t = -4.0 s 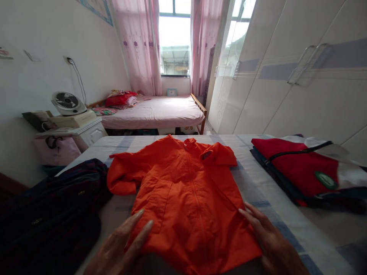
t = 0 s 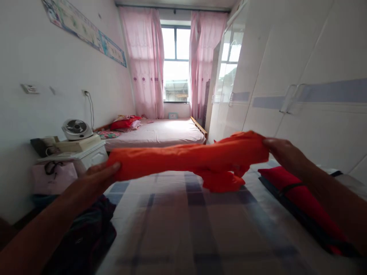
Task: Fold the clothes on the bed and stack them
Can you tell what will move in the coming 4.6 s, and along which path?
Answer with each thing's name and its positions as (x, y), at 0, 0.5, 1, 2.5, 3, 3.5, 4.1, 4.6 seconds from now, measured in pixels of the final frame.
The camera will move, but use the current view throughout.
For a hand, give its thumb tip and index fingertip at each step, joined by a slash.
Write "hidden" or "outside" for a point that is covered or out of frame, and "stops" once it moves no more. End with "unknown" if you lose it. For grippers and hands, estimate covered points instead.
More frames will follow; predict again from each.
orange jacket: (195, 159) (202, 217) (211, 224) (213, 221) (216, 218) (209, 225) (209, 225) (207, 227)
left hand: (122, 165)/(131, 161) (138, 240)/(141, 236) (134, 247)/(136, 226) (198, 174)/(195, 173) (203, 169)/(200, 162) (165, 222)/(159, 211) (159, 238)/(162, 216) (163, 202)/(166, 195)
right hand: (264, 138)/(259, 145) (258, 223)/(254, 219) (277, 242)/(273, 226) (230, 233)/(222, 215) (235, 229)/(226, 217) (246, 228)/(236, 209) (250, 239)/(236, 228) (235, 192)/(227, 185)

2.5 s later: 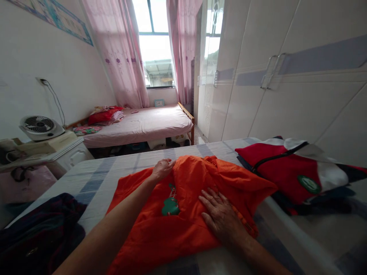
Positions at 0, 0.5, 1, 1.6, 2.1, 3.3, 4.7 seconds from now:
orange jacket: (189, 205) (189, 202) (181, 210) (178, 212) (179, 212) (176, 212) (178, 218)
left hand: (175, 161)/(173, 160) (177, 156)/(176, 149) (131, 216)/(130, 205) (124, 233)/(131, 210) (134, 195)/(139, 187) (109, 194)/(116, 193) (108, 215)/(127, 202)
right hand: (203, 213)/(197, 198) (207, 210)/(200, 200) (218, 207)/(209, 191) (216, 218)/(205, 210) (207, 176)/(201, 169) (226, 166)/(224, 164) (221, 126)/(221, 127)

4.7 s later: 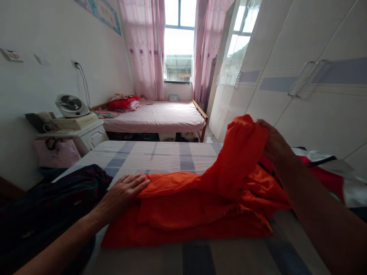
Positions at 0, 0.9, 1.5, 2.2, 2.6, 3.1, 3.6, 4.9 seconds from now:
left hand: (134, 188)/(149, 181) (151, 187)/(156, 181) (147, 189)/(148, 178) (131, 195)/(143, 187) (187, 260)/(188, 217) unknown
right hand: (250, 126)/(250, 127) (234, 185)/(225, 179) (229, 173)/(223, 167) (231, 191)/(222, 180) (231, 191)/(224, 180) (236, 190)/(228, 187) (233, 185)/(228, 183) (222, 172)/(215, 168)

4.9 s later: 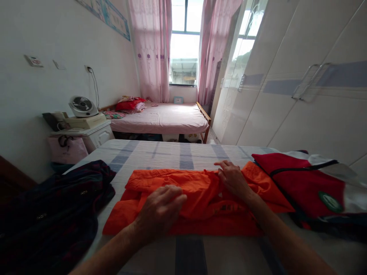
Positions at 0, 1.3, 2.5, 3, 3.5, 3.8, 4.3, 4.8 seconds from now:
orange jacket: (195, 200) (196, 200) (188, 198) (152, 197) (146, 205) (149, 203) (171, 203) (176, 202)
left hand: (182, 205)/(187, 200) (199, 210)/(201, 191) (216, 209)/(214, 193) (159, 202)/(176, 188) unknown
right hand: (218, 170)/(213, 167) (274, 179)/(267, 176) (249, 192)/(245, 193) (152, 174)/(145, 171) (139, 168)/(140, 161) (168, 172)/(173, 176) (207, 188)/(207, 194) (181, 163)/(186, 173)

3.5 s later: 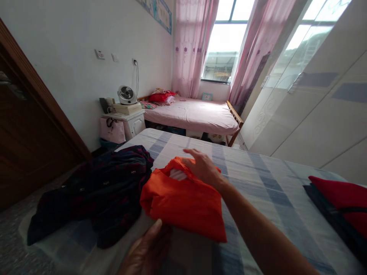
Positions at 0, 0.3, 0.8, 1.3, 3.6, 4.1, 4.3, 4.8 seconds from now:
orange jacket: (185, 200) (186, 199) (205, 206) (209, 206) (208, 201) (207, 199) (207, 200) (215, 204)
right hand: (182, 163)/(180, 156) (207, 173)/(209, 179) (252, 203)/(248, 209) (217, 166)/(223, 178) (222, 160)/(217, 163) (228, 155)/(227, 163) unknown

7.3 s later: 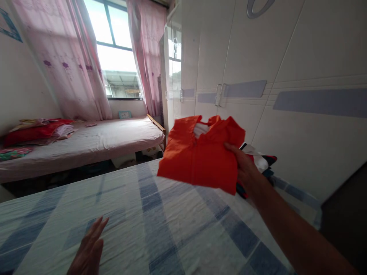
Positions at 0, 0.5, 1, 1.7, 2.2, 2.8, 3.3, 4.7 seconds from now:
orange jacket: (201, 154) (240, 151) (201, 176) stops
dark plaid button shirt: hidden hidden hidden hidden (122, 254) outside outside outside
left hand: (102, 244)/(106, 220) (103, 240)/(110, 224) (111, 236)/(117, 226) outside outside/(198, 237) outside (67, 249)/(43, 260) unknown
right hand: (222, 145)/(217, 144) (255, 157)/(258, 153) (197, 193)/(195, 181) (191, 207)/(186, 201) (193, 209)/(190, 203) (191, 194)/(188, 202) (195, 215)/(189, 212) (227, 200)/(227, 197)

